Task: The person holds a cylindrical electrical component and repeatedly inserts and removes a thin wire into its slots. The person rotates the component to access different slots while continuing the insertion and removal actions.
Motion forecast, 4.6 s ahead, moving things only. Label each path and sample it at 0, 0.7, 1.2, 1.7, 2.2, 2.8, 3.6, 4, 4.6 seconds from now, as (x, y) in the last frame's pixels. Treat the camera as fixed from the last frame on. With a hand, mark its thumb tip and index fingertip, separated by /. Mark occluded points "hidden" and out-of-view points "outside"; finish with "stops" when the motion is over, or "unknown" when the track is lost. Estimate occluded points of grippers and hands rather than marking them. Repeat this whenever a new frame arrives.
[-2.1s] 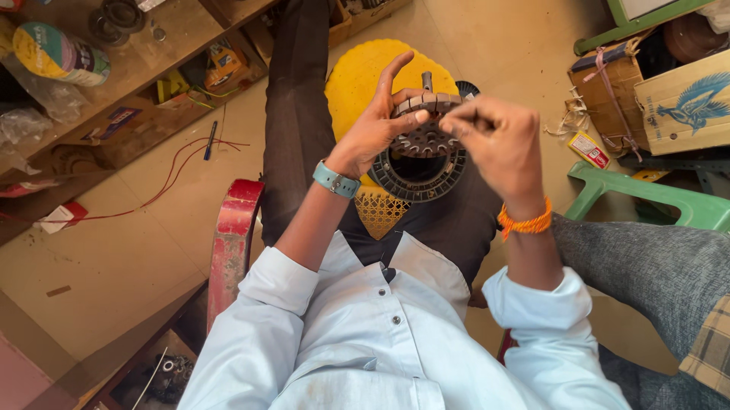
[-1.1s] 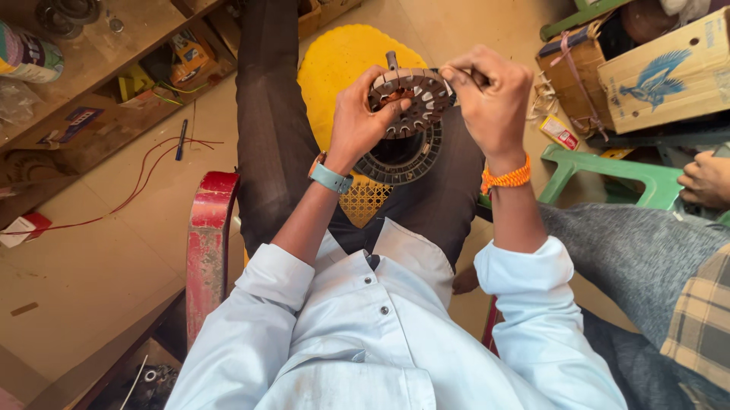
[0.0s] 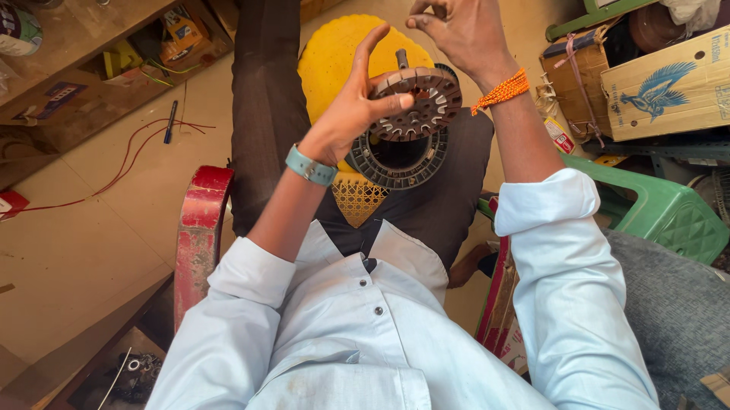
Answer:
round slotted metal motor stator with shaft: (416, 101) (415, 109) (414, 103) (415, 103) (417, 100) (418, 96) (422, 140) (416, 134) (415, 132)
thin copper wire: (409, 48) (404, 48) (436, 60) (407, 149) (464, 88) (447, 47) (417, 91) (401, 82) (419, 149)
left hand: (409, 104)/(385, 33) (413, 101)/(427, 80) (410, 90)/(416, 88) (416, 98)/(411, 83) (420, 102)/(402, 69) (419, 97)/(399, 70) (422, 156)/(414, 127) (406, 138)/(397, 60) (407, 137)/(416, 85)
right hand: (412, 22)/(416, 19) (410, 28)/(413, 25) (446, 45)/(457, 45) (408, 158)/(409, 156) (485, 85)/(487, 88) (459, 32)/(466, 36) (430, 82)/(432, 82) (406, 65)/(414, 61) (421, 153)/(427, 154)

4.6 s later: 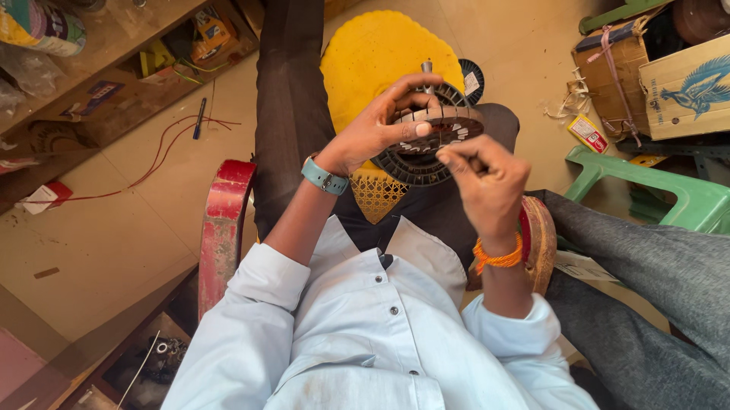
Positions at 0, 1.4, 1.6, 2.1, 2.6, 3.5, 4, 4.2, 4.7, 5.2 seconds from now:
thin copper wire: (439, 146) (489, 96) (491, 104) (430, 94) (442, 91) (441, 182) (469, 151) (457, 148) (440, 156) (479, 136)
left hand: (427, 134)/(438, 81) (449, 136)/(431, 114) (448, 137)/(428, 116) (441, 135)/(415, 64) (429, 129)/(415, 52) (445, 135)/(437, 106) (435, 136)/(430, 112) (433, 138)/(426, 112) (428, 143)/(418, 110) (437, 132)/(424, 108)
right hand: (442, 150)/(448, 151) (502, 86)/(511, 88) (509, 93)/(515, 94) (439, 85)/(439, 77) (449, 83)/(459, 77) (450, 190)/(452, 189) (497, 152)/(481, 149) (483, 152)/(463, 151) (446, 162)/(440, 167) (503, 146)/(496, 148)

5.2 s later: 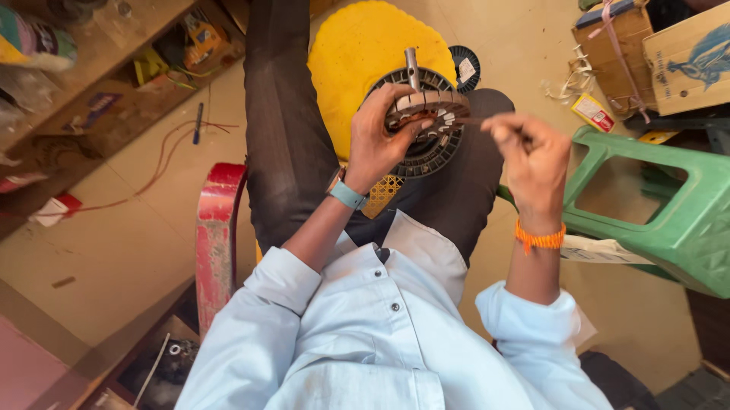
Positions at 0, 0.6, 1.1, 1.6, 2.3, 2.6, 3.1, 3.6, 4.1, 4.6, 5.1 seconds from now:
thin copper wire: (471, 122) (446, 68) (414, 62) (458, 98) (471, 136) (465, 91) (471, 91) (464, 86) (422, 67) (444, 92) (426, 166)
left hand: (427, 121)/(412, 97) (434, 124)/(414, 98) (429, 122)/(386, 35) (418, 112)/(427, 71) (435, 122)/(419, 91) (436, 122)/(420, 94) (432, 121)/(410, 96) (427, 124)/(405, 100) (434, 119)/(405, 72) (417, 105)/(422, 69) (432, 138)/(423, 87)
right hand: (496, 130)/(490, 133) (455, 58)/(456, 60) (415, 47)/(419, 40) (476, 93)/(479, 91) (483, 142)/(486, 140) (474, 86)/(477, 87) (482, 85)/(491, 86) (479, 77)/(482, 74) (426, 53)/(430, 46) (457, 78)/(464, 80) (427, 173)/(429, 173)

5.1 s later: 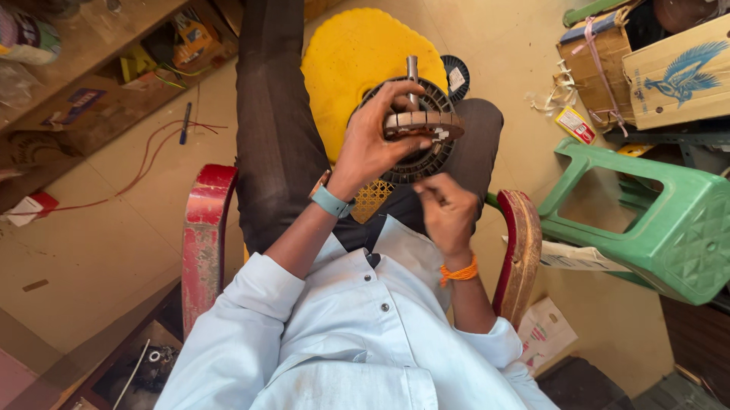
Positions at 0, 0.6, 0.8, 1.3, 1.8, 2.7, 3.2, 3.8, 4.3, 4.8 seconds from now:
round slotted metal motor stator with shaft: (422, 129) (424, 118) (422, 118) (420, 118) (416, 117) (425, 114) (423, 117) (415, 118) (423, 122) (425, 114)
thin copper wire: (417, 173) (451, 97) (444, 94) (412, 68) (429, 125) (457, 96) (423, 78) (438, 114) (432, 166) (466, 98)
left hand: (424, 146)/(416, 95) (426, 126)/(410, 96) (426, 126)/(408, 98) (414, 123)/(392, 38) (418, 116)/(422, 77) (428, 125)/(416, 91) (427, 128)/(408, 50) (416, 109)/(426, 78) (429, 143)/(425, 92) (428, 124)/(416, 92)
right hand: (418, 180)/(420, 180) (461, 95)/(465, 95) (455, 86)/(458, 81) (417, 52)/(421, 45) (441, 125)/(442, 123) (468, 89)/(473, 93) (430, 67)/(433, 61) (450, 113)/(456, 112) (433, 173)/(436, 173) (481, 87)/(487, 91)

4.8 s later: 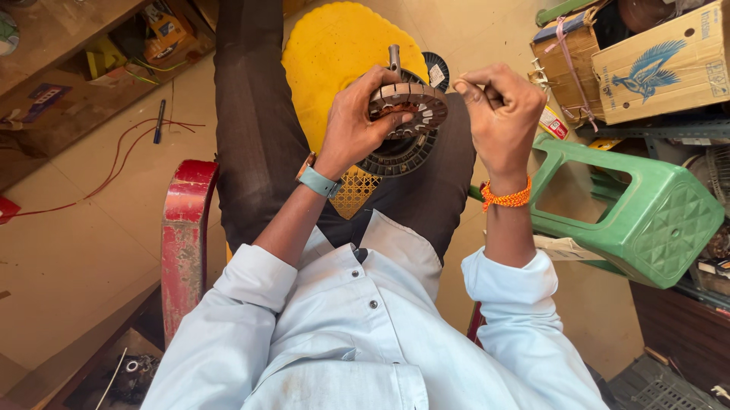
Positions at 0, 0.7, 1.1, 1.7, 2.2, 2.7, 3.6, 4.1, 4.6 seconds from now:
thin copper wire: (447, 92) (444, 71) (452, 77) (397, 70) (421, 113) (410, 161) (428, 70) (406, 73) (425, 110)
left hand: (411, 118)/(398, 86) (411, 118)/(396, 87) (412, 119)/(397, 90) (397, 95)/(378, 29) (402, 96)/(411, 71) (413, 134)/(409, 93) (414, 117)/(401, 89) (399, 118)/(381, 39) (396, 112)/(400, 67)
right hand: (462, 81)/(468, 85) (457, 56)/(465, 57) (466, 58)/(474, 58) (399, 48)/(401, 43) (432, 116)/(437, 116) (411, 169)/(413, 170) (436, 60)/(443, 57) (405, 57)/(407, 51) (437, 112)/(440, 108)

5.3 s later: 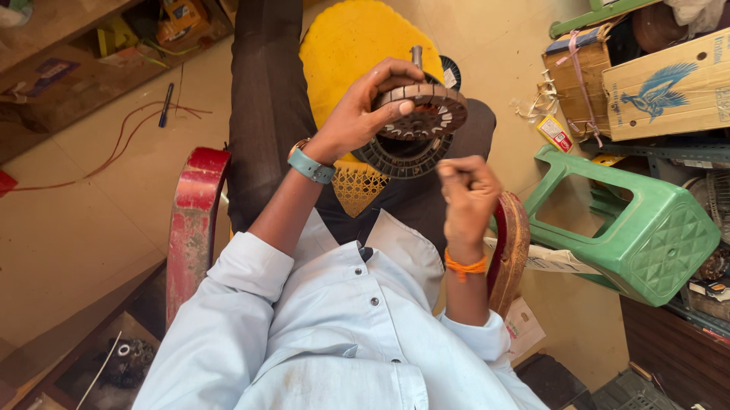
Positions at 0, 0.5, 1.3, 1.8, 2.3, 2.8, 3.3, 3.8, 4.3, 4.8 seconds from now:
thin copper wire: (438, 156) (461, 145) (466, 71) (414, 60) (436, 123) (410, 159) (483, 108) (460, 64) (434, 54) (409, 151)
left hand: (414, 107)/(420, 74) (431, 119)/(425, 91) (431, 120)/(421, 93) (425, 119)/(409, 64) (417, 116)/(418, 64) (426, 114)/(423, 71) (431, 114)/(421, 87) (430, 117)/(419, 90) (422, 118)/(424, 46) (429, 118)/(427, 78)
right hand: (441, 163)/(445, 168) (480, 166)/(485, 166) (482, 52)/(489, 56) (422, 40)/(420, 37) (445, 126)/(451, 124) (412, 166)/(412, 165) (501, 103)/(507, 109) (473, 47)/(479, 47) (444, 35)/(452, 33) (410, 161)/(411, 159)

